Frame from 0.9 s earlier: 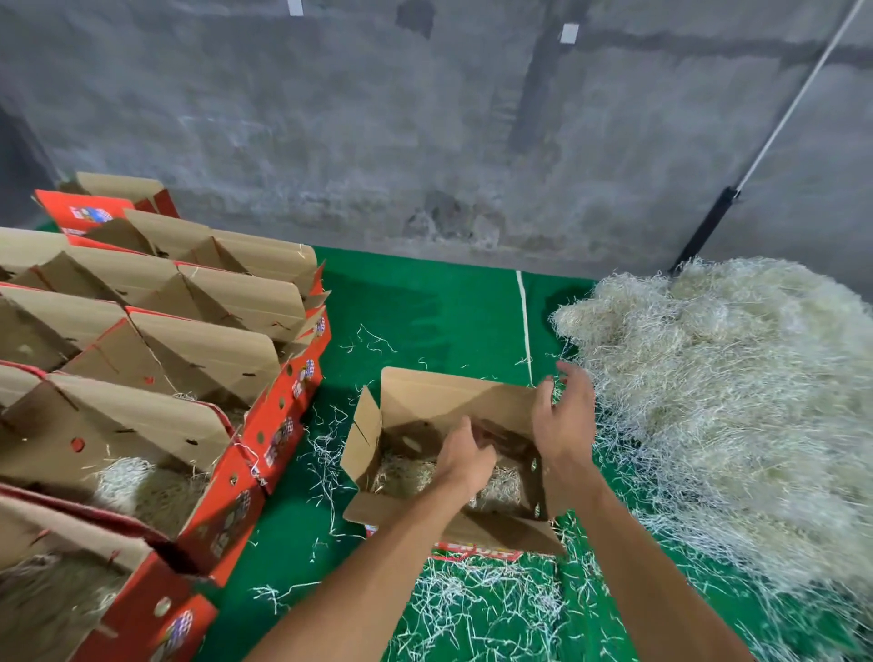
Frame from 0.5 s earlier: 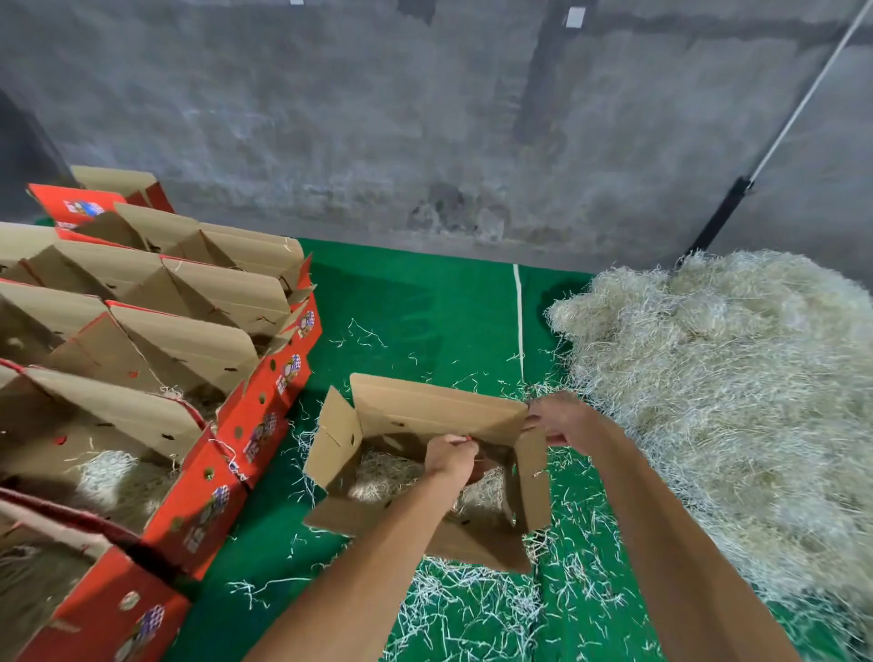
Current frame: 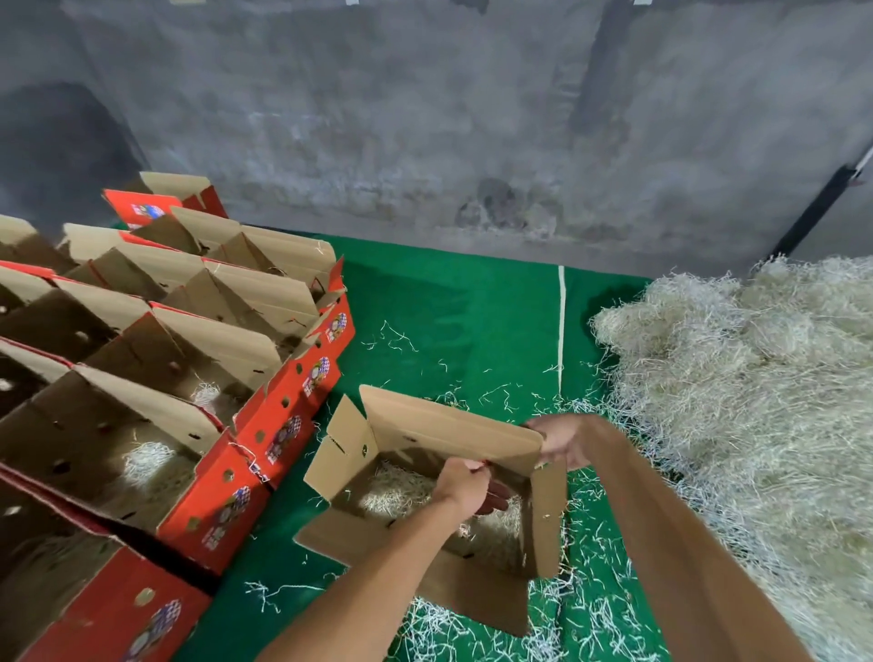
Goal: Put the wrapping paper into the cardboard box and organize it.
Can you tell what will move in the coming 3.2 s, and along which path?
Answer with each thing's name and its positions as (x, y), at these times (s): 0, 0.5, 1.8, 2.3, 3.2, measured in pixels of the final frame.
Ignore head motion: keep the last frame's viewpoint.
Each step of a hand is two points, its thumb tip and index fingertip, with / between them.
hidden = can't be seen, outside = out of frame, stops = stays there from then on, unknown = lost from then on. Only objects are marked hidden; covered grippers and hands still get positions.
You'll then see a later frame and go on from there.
open red printed cardboard box: (439, 502) (432, 525) (432, 513) (432, 509) (410, 376)
left hand: (486, 469)/(496, 476) (484, 482)/(496, 488) (354, 461)/(356, 454) (359, 469)/(328, 429) (372, 333)/(333, 329)
right hand: (514, 461)/(508, 457) (494, 451)/(489, 452) (499, 463)/(557, 427) (529, 499)/(524, 498) (485, 371)/(476, 374)

